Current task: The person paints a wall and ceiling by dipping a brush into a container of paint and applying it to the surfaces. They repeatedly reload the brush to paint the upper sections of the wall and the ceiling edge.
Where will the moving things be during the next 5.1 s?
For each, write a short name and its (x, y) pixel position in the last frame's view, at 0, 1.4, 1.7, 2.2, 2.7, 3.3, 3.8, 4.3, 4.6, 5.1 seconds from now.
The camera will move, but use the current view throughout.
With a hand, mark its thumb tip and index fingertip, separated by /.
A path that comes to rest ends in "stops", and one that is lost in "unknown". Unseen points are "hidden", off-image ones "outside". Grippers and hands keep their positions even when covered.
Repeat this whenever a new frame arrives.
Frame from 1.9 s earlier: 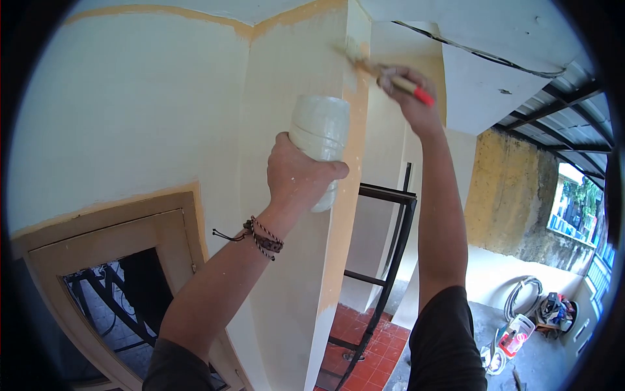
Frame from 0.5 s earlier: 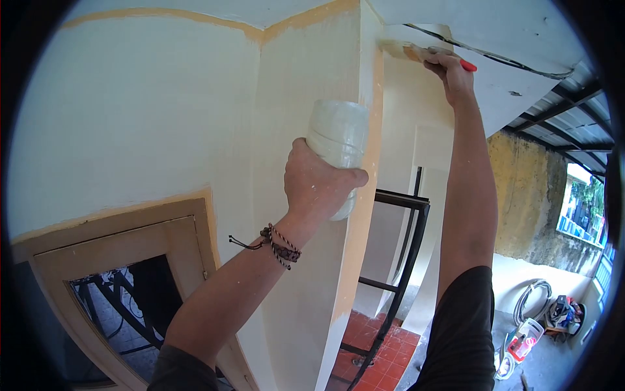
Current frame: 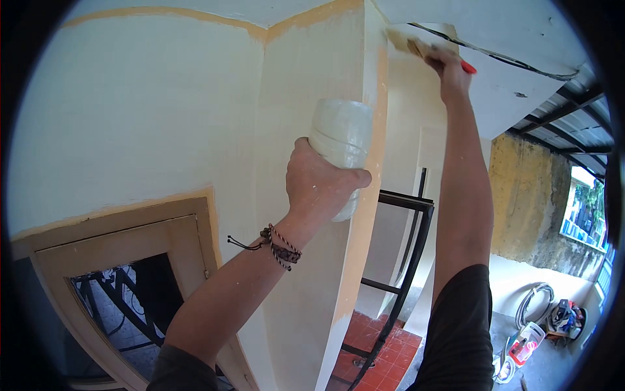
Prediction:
cut plastic paint container: (340, 149) (340, 148) (341, 148) (339, 148) (341, 149) (334, 152) (273, 270) (245, 340) (238, 341) (240, 351)
red-tipped wooden paintbrush: (432, 54) (427, 139) (410, 92) (411, 109) (427, 59) (413, 156) (401, 141) (393, 101) (413, 98) (381, 152)
left hand: (361, 176)/(324, 151) (364, 176)/(326, 151) (365, 175)/(326, 149) (363, 175)/(325, 151) (364, 175)/(326, 150) (360, 180)/(322, 155) (300, 299)/(275, 256) (271, 367)/(249, 326) (262, 369)/(241, 331) (266, 383)/(247, 342)
right hand: (431, 51)/(428, 47) (437, 127)/(432, 124) (415, 80)/(410, 79) (417, 108)/(413, 105) (426, 57)/(419, 57) (423, 145)/(418, 143) (408, 138)/(407, 136) (398, 80)/(389, 84) (419, 92)/(412, 95) (382, 138)/(378, 146)

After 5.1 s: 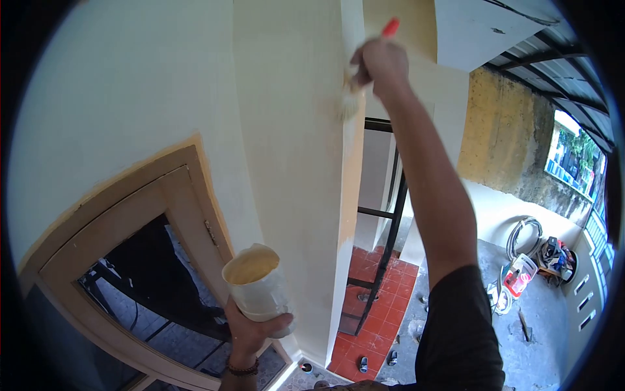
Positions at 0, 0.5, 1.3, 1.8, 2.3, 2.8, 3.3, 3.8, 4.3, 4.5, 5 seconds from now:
cut plastic paint container: (258, 289) (278, 302) (320, 335) (322, 347) (316, 356) (315, 349) (319, 346) (320, 351) (326, 353) (327, 352) (332, 349)
red-tipped wooden paintbrush: (364, 70) (380, 163) (393, 331) (346, 362) (335, 365) (335, 359) (341, 370) (345, 376) (350, 377) (353, 376) (359, 369)
left hand: (291, 317)/(263, 279) (308, 332)/(281, 292) (328, 350)/(307, 322) (333, 358)/(307, 334) (323, 355)/(299, 338) (330, 356)/(296, 326) (330, 356)/(298, 325) (328, 375)/(314, 335) (332, 377)/(322, 337) unknown
right hand: (364, 58)/(360, 65) (390, 164)/(394, 167) (424, 317)/(416, 312) (336, 369)/(347, 354) (320, 375)/(329, 362) (329, 371)/(327, 361) (343, 373)/(337, 368) (345, 390)/(346, 386) outside outside/(351, 390) (355, 387)/(359, 383)

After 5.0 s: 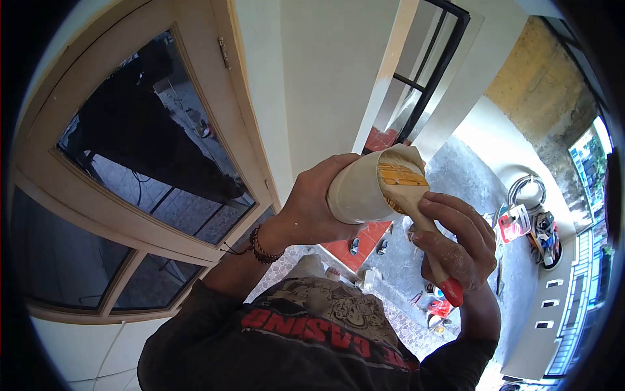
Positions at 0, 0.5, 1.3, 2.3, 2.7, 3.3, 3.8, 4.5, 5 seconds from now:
cut plastic paint container: (369, 186) (369, 200) (357, 189) (334, 165) (310, 176) (308, 185) (314, 179) (307, 184) (310, 185)
red-tipped wooden paintbrush: (418, 213) (446, 190) (427, 174) (449, 89) outside outside (435, 68) (431, 24) outside
left hand: (364, 227)/(365, 159) (358, 224)/(364, 168) (350, 213)/(349, 163) (339, 200)/(330, 151) (321, 211)/(308, 163) (317, 221)/(304, 172) (321, 215)/(312, 166) (316, 222)/(307, 170) (321, 224)/(314, 176)
right hand: (404, 244)/(418, 234) (451, 200)/(457, 179) (430, 183)/(431, 168) (462, 91)/(458, 87) outside unknown

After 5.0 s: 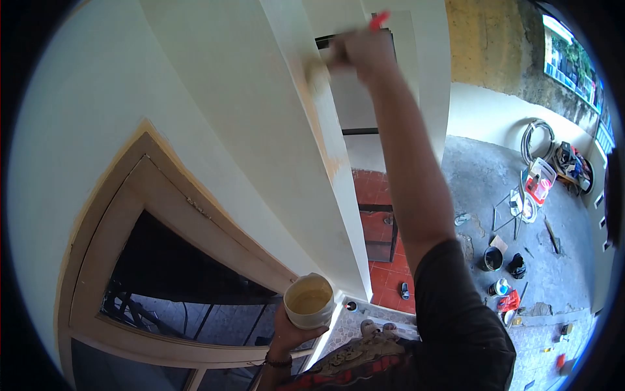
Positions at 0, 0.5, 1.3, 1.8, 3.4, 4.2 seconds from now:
cut plastic paint container: (309, 302) (310, 299) (320, 295) (305, 306) (292, 295) (301, 307)
red-tipped wooden paintbrush: (342, 53) (378, 190) (380, 204) outside (335, 49) (336, 130)
left hand: (328, 329)/(310, 293) (327, 325)/(309, 292) (335, 322)/(318, 283) (324, 333)/(302, 294) (314, 322)/(293, 288) (317, 332)/(301, 300)
right hand: (336, 48)/(339, 51) (379, 175)/(376, 173) (376, 185)/(375, 186) outside (327, 47)/(327, 50) (330, 131)/(334, 124)

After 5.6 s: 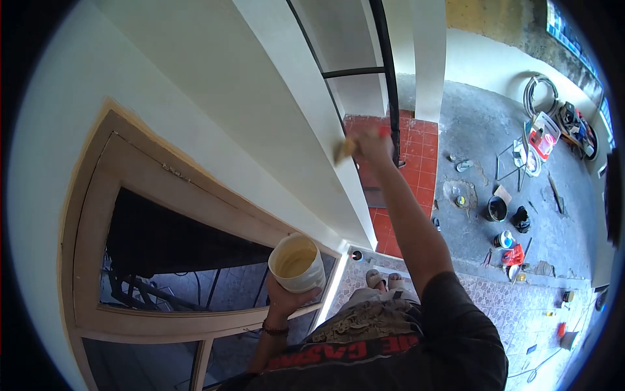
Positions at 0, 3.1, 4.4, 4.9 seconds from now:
cut plastic paint container: (297, 264) (312, 263) (344, 304) (312, 300)
red-tipped wooden paintbrush: (359, 143) (434, 250) (314, 176) (311, 151)
left hand: (319, 290)/(296, 257) (331, 286)/(304, 252) (348, 326)/(331, 290) (321, 323)/(301, 290)
right hand: (356, 134)/(363, 136) (437, 252)/(438, 242) (318, 179)/(314, 166) (321, 172)/(311, 169)

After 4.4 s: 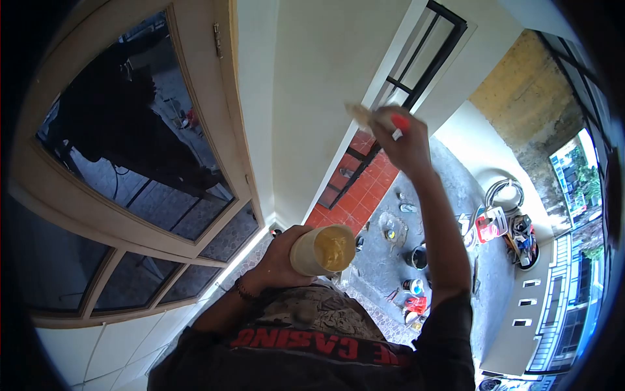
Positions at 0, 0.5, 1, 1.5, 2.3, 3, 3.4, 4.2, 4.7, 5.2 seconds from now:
cut plastic paint container: (323, 251) (286, 237) (286, 235) (305, 212) (334, 211) (339, 212) (337, 211) (329, 200) (328, 203) (335, 195)
red-tipped wooden paintbrush: (375, 119) (373, 102) (365, 111) (416, 209) (381, 221) (386, 222) (392, 240) (381, 234) (379, 230) (390, 217)
left hand: (317, 277)/(316, 232) (286, 267)/(278, 223) (287, 261)/(276, 220) (305, 231)/(293, 191) (343, 222)/(327, 182) (346, 219)/(323, 175) (343, 221)/(323, 170) (332, 242)/(327, 176) (321, 245)/(332, 184) (326, 241)/(334, 189)
right hand: (378, 123)/(380, 112) (369, 123)/(363, 115) (368, 129)/(360, 120) (445, 219)/(438, 201) (366, 227)/(385, 209) (369, 232)/(383, 214) (387, 246)/(387, 230) (381, 256)/(382, 239) (378, 253)/(378, 234) (387, 233)/(386, 214)

